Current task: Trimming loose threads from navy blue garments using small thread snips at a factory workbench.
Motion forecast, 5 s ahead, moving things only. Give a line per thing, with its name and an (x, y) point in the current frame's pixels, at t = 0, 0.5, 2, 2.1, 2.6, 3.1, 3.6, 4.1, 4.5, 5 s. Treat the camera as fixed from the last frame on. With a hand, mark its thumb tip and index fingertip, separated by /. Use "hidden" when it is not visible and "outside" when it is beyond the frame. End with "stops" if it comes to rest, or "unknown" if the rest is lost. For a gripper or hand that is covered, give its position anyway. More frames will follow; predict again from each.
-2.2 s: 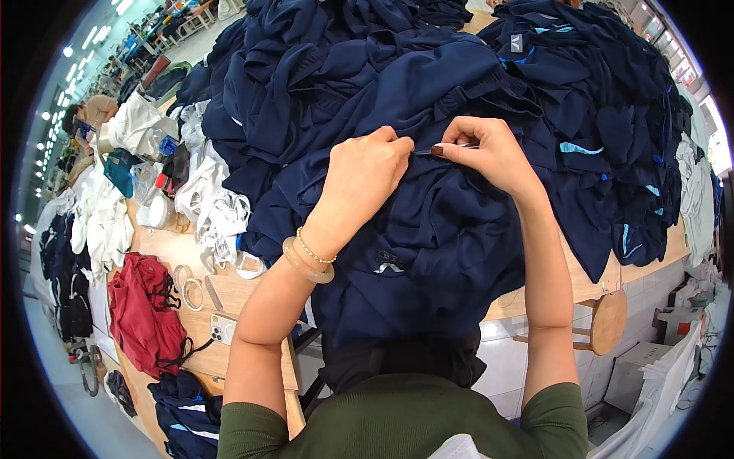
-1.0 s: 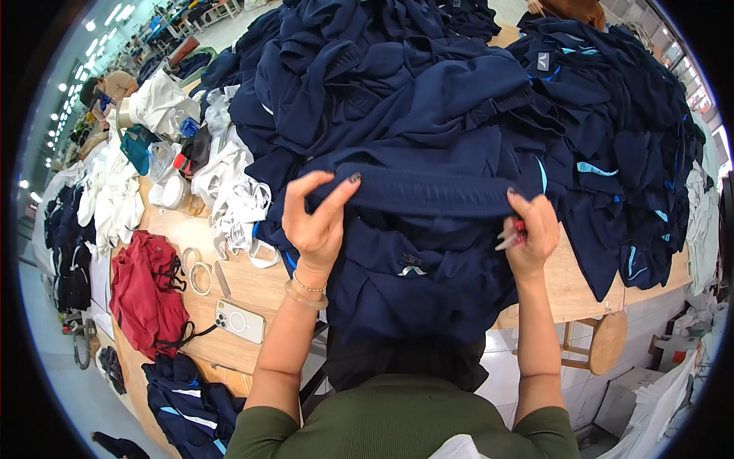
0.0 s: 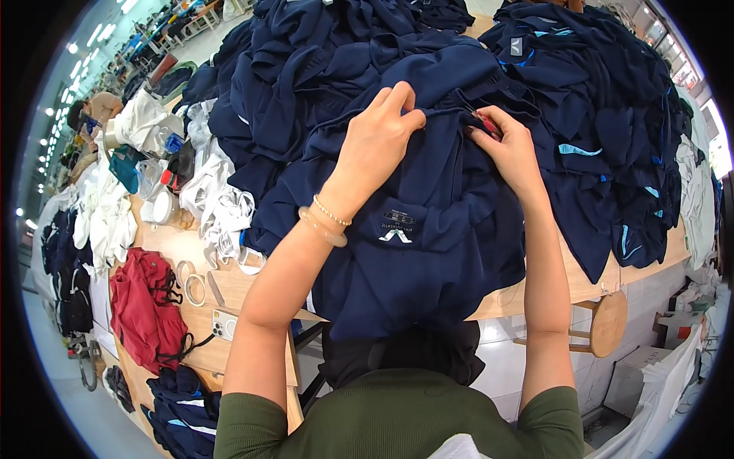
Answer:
red-handled thread snips: (487, 124) (461, 143) (452, 155) (499, 142) (564, 180) (531, 184) (528, 155) (498, 165) (511, 168) (535, 161)
navy shorts with white side stripes: (411, 220) (416, 228) (400, 230) (400, 230) (400, 230) (412, 237) (406, 235) (408, 242) (406, 239) (407, 232)
left hand: (412, 127)/(416, 123) (404, 164)/(407, 161) (368, 185)/(375, 183) (309, 189)/(317, 187) (348, 202)/(353, 205) (308, 188)/(309, 196) (291, 160)/(295, 169) (414, 158)/(409, 145) (271, 134)/(282, 138) (282, 157)/(300, 158)
right hand: (470, 129)/(478, 121) (464, 141)/(471, 156) (461, 154)/(462, 164) (512, 145)/(499, 151) (565, 179)/(546, 183) (512, 184)/(508, 189) (514, 137)/(506, 145) (477, 147)/(474, 160) (488, 154)/(483, 152) (523, 150)/(521, 161)

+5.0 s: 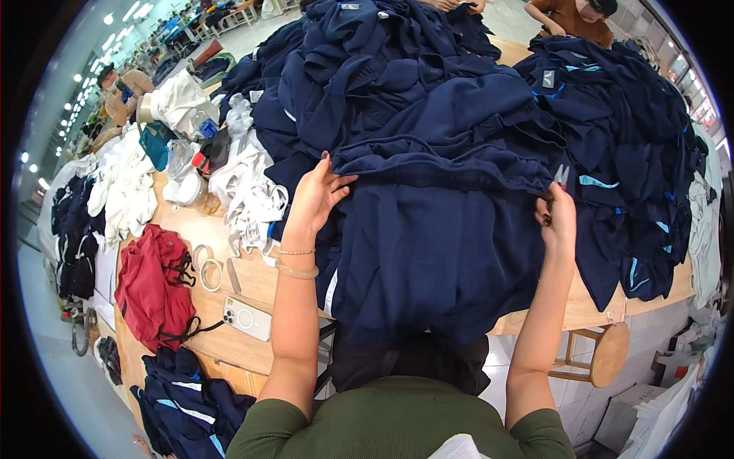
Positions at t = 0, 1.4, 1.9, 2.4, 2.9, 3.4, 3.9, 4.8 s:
red-handled thread snips: (556, 188) (536, 189) (559, 178) (584, 44) (589, 66) (566, 103) (566, 115) (565, 135)
navy shorts with white side stripes: (434, 243) (437, 250) (437, 236) (434, 176) (429, 188) (433, 191) (431, 217) (433, 225)
left hand: (324, 157)/(340, 161) (327, 162)/(348, 158) (333, 156)/(349, 132) (294, 53)/(310, 29) (295, 67)/(324, 55) (334, 95)/(350, 91) (161, 146)/(181, 143) (336, 112)/(347, 118)
right hand: (546, 177)/(544, 187) (532, 189)/(513, 187) (545, 188)/(542, 161) (584, 70)/(579, 51) (582, 84)/(577, 77) (547, 109)/(557, 116) (671, 176)/(668, 156) (543, 127)/(546, 135)

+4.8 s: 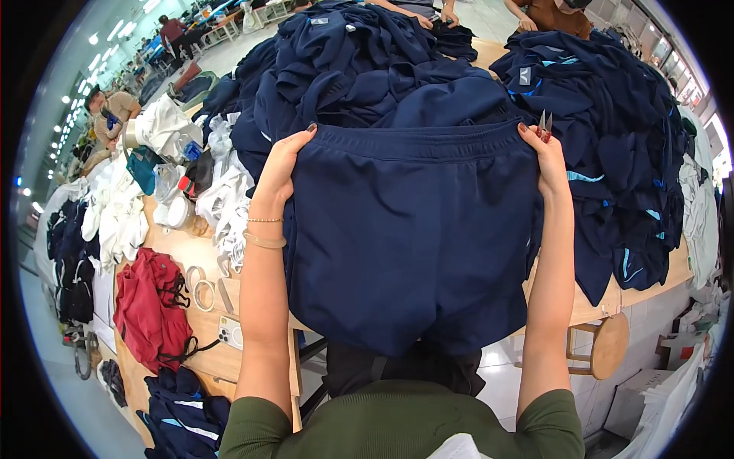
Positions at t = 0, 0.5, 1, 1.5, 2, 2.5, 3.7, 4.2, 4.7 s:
red-handled thread snips: (544, 133) (532, 131) (496, 140) (465, 150) (508, 184) (516, 183) (530, 217) (412, 175) (386, 104)
navy shorts with white side stripes: (413, 235) (414, 240) (419, 254) (413, 259) (420, 256) (422, 256) (422, 256) (401, 257) (381, 254)
left hand: (310, 130)/(321, 135) (319, 145)/(324, 138) (440, 181)/(442, 159) (448, 205)/(451, 188) (446, 206)/(450, 195) (446, 213)/(449, 200) (406, 186)/(393, 164) (324, 227)/(307, 210) (312, 221)/(290, 191)
right hand: (520, 127)/(524, 135) (510, 130)/(515, 132) (471, 146)/(470, 152) (447, 161)/(444, 151) (499, 195)/(501, 172) (480, 175)/(480, 178) (507, 207)/(499, 199) (393, 177)/(395, 178) (359, 127)/(362, 137)

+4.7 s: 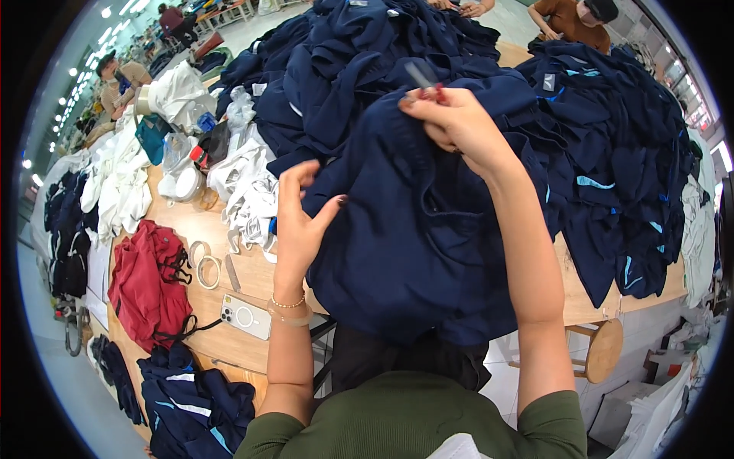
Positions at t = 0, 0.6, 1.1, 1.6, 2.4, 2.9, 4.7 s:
red-handled thread snips: (431, 88) (541, 158) (611, 96) (540, 255) (530, 253) (567, 209) hidden
navy shorts with white side stripes: (413, 235) (434, 241) (457, 179) (440, 213) (441, 216) (436, 218) (603, 198)
left hand: (338, 199)/(319, 166) (370, 170)/(380, 140) (310, 53)/(307, 45) (332, 223)/(342, 204) (350, 239)/(351, 217) (387, 276)/(404, 259) (476, 176)/(491, 187)
right hand: (402, 107)/(403, 117) (536, 175)/(538, 171) (612, 101)/(604, 89) (543, 252)/(540, 223) (531, 245)/(538, 226) (560, 205)/(565, 187) unknown

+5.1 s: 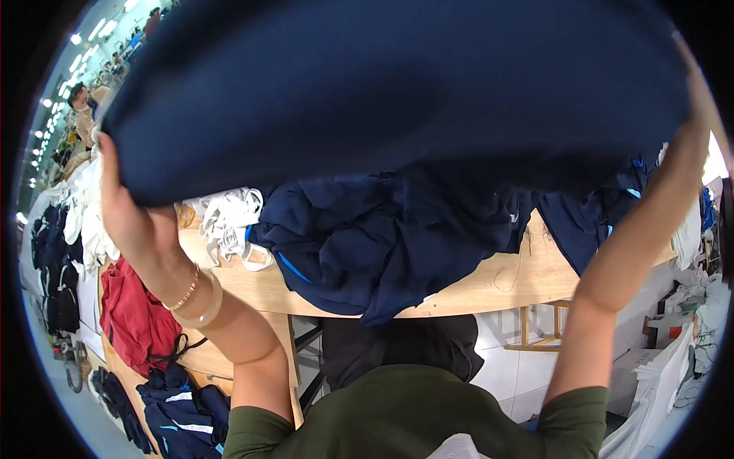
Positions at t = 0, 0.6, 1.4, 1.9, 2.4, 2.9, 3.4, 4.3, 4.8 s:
red-handled thread snips: hidden (523, 168) (532, 180) (497, 185) (495, 181) (535, 178) (459, 179) (417, 174) (532, 163)
navy shorts with white side stripes: (401, 98) (392, 192) (399, 196) (395, 199) (393, 198) (410, 201) (394, 208) (392, 209) (387, 208)
left hand: (120, 142)/(144, 121) (472, 200)/(479, 175) (465, 165)/(468, 162) (466, 162)/(465, 160) (465, 161)/(466, 161) (354, 156)/(360, 153) (389, 179)/(390, 178) (388, 174)/(386, 175) (264, 186)/(269, 201)
right hand: (642, 46)/(627, 46) (508, 163)/(504, 158) (528, 179)/(528, 177) (491, 191)/(507, 190) (490, 186)/(505, 185) (529, 180)/(536, 174) (456, 189)/(464, 170) (422, 182)/(427, 171) (518, 160)/(516, 173)

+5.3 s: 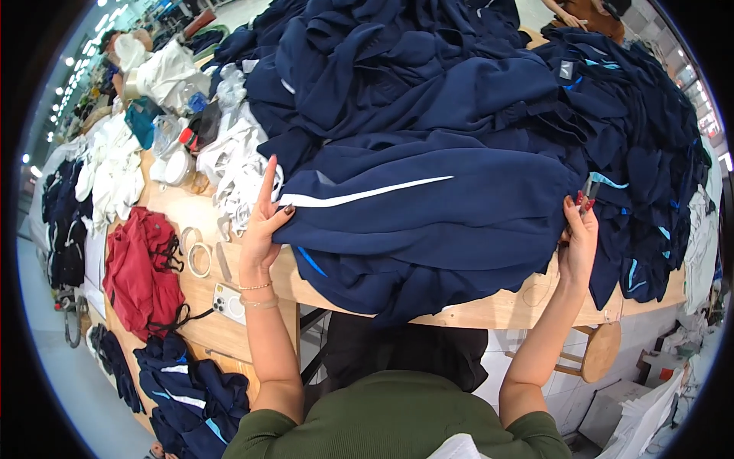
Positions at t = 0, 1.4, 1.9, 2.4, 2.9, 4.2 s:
red-handled thread snips: (585, 200) (484, 120) (472, 132) (490, 176) (480, 196) (495, 190)
navy shorts with white side stripes: (424, 212) (453, 192) (459, 211) (463, 202) (463, 210) (467, 210)
left hand: (295, 210)/(275, 160) (406, 160)/(401, 104) (441, 194)/(435, 147) (437, 194)/(429, 187) (432, 194)/(429, 186) (441, 203)/(440, 189)
right hand: (570, 197)/(569, 198) (446, 127)/(445, 136) (446, 143)/(450, 155) (484, 180)/(494, 172) (469, 209)/(486, 187) (482, 202)/(501, 178)

